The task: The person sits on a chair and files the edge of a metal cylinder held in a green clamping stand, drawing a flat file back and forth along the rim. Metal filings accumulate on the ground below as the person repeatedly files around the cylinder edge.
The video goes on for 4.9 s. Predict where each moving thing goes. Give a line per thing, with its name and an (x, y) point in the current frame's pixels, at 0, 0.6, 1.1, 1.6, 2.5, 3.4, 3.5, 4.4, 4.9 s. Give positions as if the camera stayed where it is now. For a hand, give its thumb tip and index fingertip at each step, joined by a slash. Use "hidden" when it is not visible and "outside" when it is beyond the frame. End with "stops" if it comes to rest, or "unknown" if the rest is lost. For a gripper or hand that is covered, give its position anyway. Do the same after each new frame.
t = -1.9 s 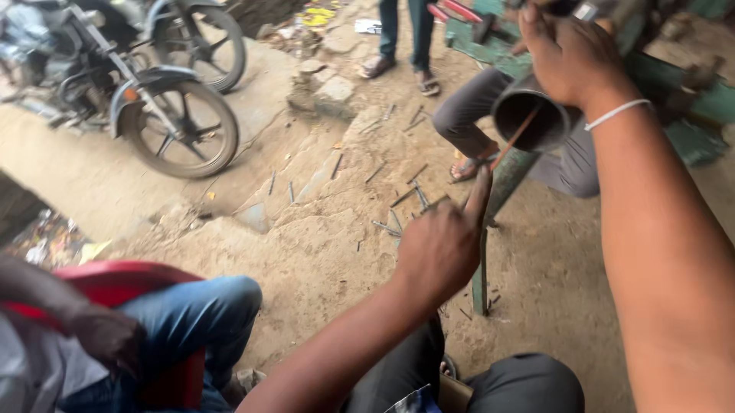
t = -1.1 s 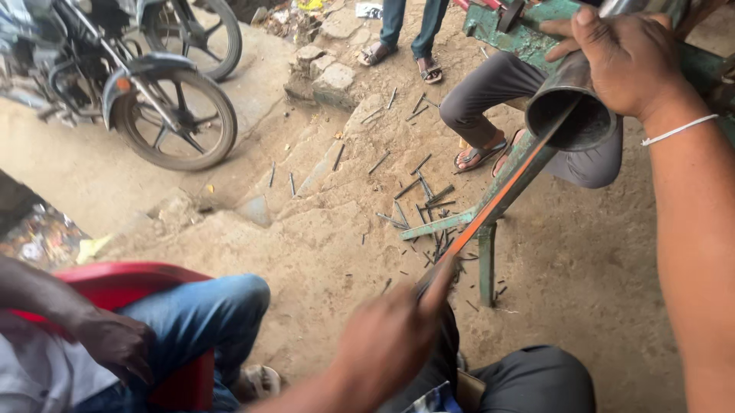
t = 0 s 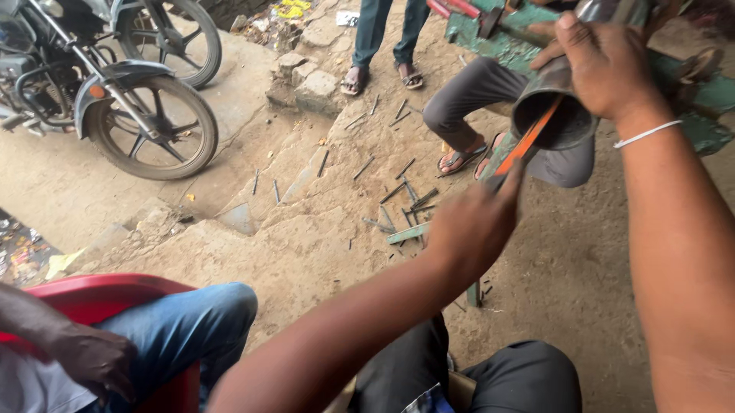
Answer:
long orange flat file blade: (525, 142) (521, 164) (525, 148) (542, 112) (480, 223) (479, 215) (478, 217) (505, 191) (544, 108)
left hand: (509, 210)/(516, 164) (468, 262)/(489, 202) (499, 223)/(502, 164) (548, 132)/(552, 83) (381, 364)/(407, 311) (398, 364)/(418, 300) (398, 366)/(418, 302) (418, 359)/(440, 286) (558, 122)/(559, 84)
right hand: (564, 22)/(540, 46) (565, 22)/(539, 45) (563, 15)/(540, 28) (564, 10)/(540, 30) (560, 7)/(540, 25) (564, 9)/(539, 37) (563, 9)/(540, 33) (560, 19)/(544, 47) outside/(544, 17)

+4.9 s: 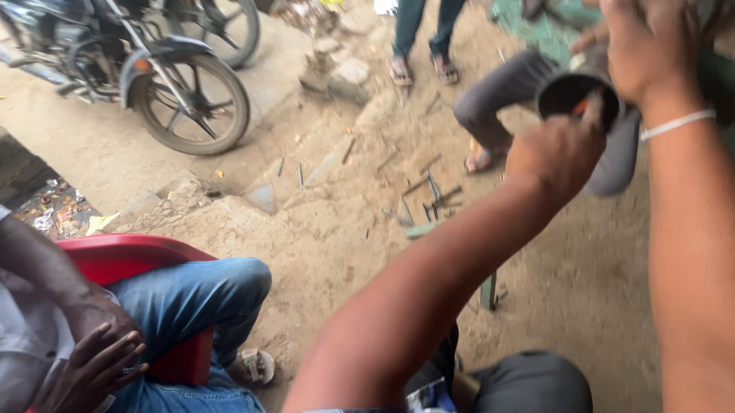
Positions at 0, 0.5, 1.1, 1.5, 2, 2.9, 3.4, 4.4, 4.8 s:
long orange flat file blade: (580, 109) (542, 166) (539, 176) (593, 103) (564, 149) (557, 159) (553, 166) (588, 126) (606, 94)
left hand: (594, 125)/(600, 85) (494, 253)/(501, 204) (447, 284)/(485, 212) (601, 128)/(604, 95) (486, 272)/(512, 199) (613, 110)/(611, 90) (471, 289)/(483, 231) (529, 221)/(546, 163) (579, 151)/(592, 100)
right hand: outside/(592, 14) outside/(602, 1) outside/(606, 7) outside/(607, 5) outside/(609, 9) outside outside outside outside

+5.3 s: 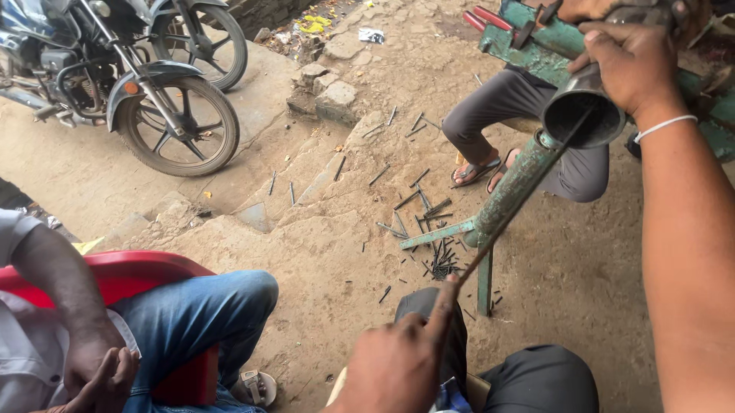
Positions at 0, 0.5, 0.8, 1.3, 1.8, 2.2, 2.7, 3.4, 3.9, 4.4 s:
long orange flat file blade: (517, 206) (513, 206) (526, 203) (525, 197) (529, 201) (524, 199) (539, 204) (575, 123) (578, 117) (544, 175)
left hand: (427, 344)/(451, 274) (423, 359)/(443, 287) (442, 345)/(457, 278) (443, 349)/(462, 279) (448, 361)/(462, 280) (448, 362)/(462, 279) (466, 342)/(486, 280) (555, 175)/(557, 130) (554, 165)/(561, 129) (483, 289)/(495, 226)
right hand: (594, 38)/(582, 36) (592, 37)/(576, 33) (600, 30)/(583, 30) (612, 23)/(596, 38) (627, 28)/(599, 62) (631, 33)/(603, 65) (610, 45)/(589, 70) (599, 29)/(583, 49) (610, 23)/(599, 50) (603, 13)/(586, 24)

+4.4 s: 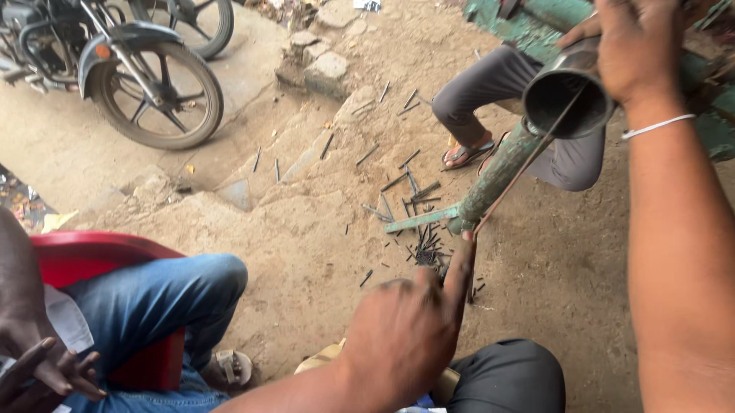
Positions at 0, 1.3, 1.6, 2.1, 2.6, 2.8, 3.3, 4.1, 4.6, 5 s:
long orange flat file blade: (523, 170) (560, 128) (556, 132) (550, 134) (531, 157) (552, 142) (534, 171) (513, 183) (506, 194) (501, 202)
left hand: (449, 290)/(467, 224) (524, 226)/(533, 168) (530, 221)/(533, 160) (515, 203)/(524, 149) (473, 250)/(491, 184) (499, 230)/(515, 165) (469, 285)/(488, 219) (423, 310)/(452, 234) (549, 143)/(557, 101) (414, 335)/(438, 267)
right hand: outside outside (620, 4)/(591, 10) outside/(579, 1) (605, 6)/(579, 9) (612, 4)/(581, 25) (613, 4)/(587, 8) (604, 3)/(578, 8) outside/(582, 1) (609, 5)/(575, 5)

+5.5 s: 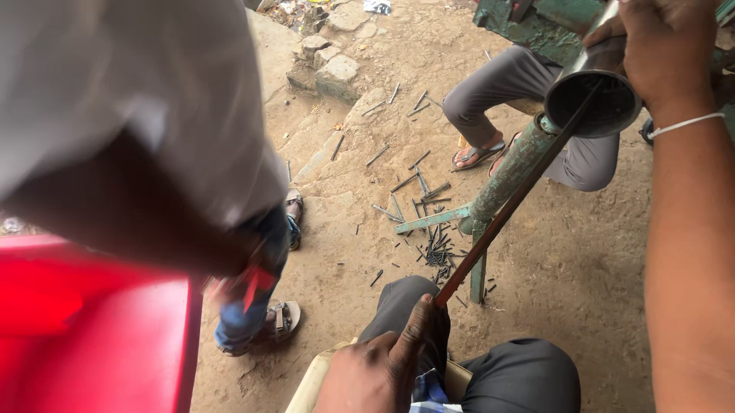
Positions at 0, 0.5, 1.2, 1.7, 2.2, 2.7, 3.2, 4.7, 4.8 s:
long orange flat file blade: (512, 204) (515, 200) (520, 196) (523, 192) (559, 144) (564, 142) hidden (575, 128) (591, 97)
left hand: (410, 356)/(427, 297) (407, 359)/(427, 299) (411, 349)/(433, 290) (420, 349)/(435, 284) (501, 250)/(513, 182) (511, 220)/(527, 161) (599, 117)/(595, 105) (535, 204)/(546, 145) (574, 151)/(575, 110)
right hand: outside/(612, 9) outside/(608, 5) outside/(604, 10) outside/(608, 7) (612, 15)/(594, 32) outside outside/(599, 3) outside outside

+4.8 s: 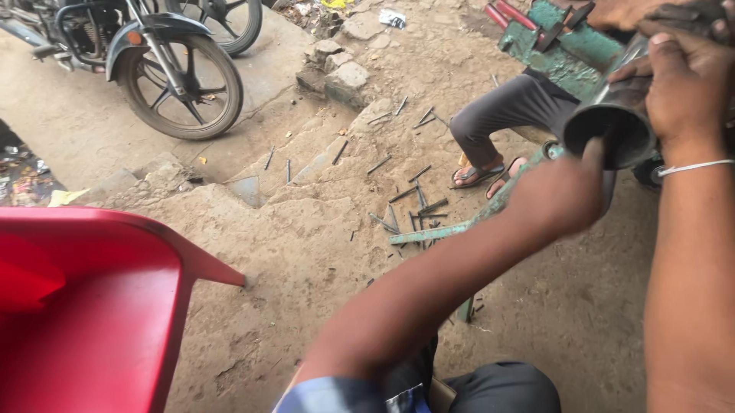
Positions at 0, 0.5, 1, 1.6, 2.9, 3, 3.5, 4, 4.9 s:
long orange flat file blade: (605, 135) (568, 199) (613, 156) (635, 170) (617, 192) (618, 188) (638, 251) (634, 281) hidden
left hand: (584, 185)/(589, 145) (491, 302)/(510, 237) (610, 214)/(592, 160) (544, 180)/(566, 194) (645, 123)/(593, 105) (671, 125)/(625, 73) (667, 138)/(666, 143) (661, 141)/(650, 149) (662, 149)/(658, 152)
right hand: (659, 42)/(633, 38) (651, 51)/(633, 46) (718, 132)/outside (614, 248)/(648, 194) (595, 242)/(631, 203) (602, 239)/(632, 196) (626, 340)/(662, 289) (634, 400)/(667, 341) (606, 194)/(623, 176)

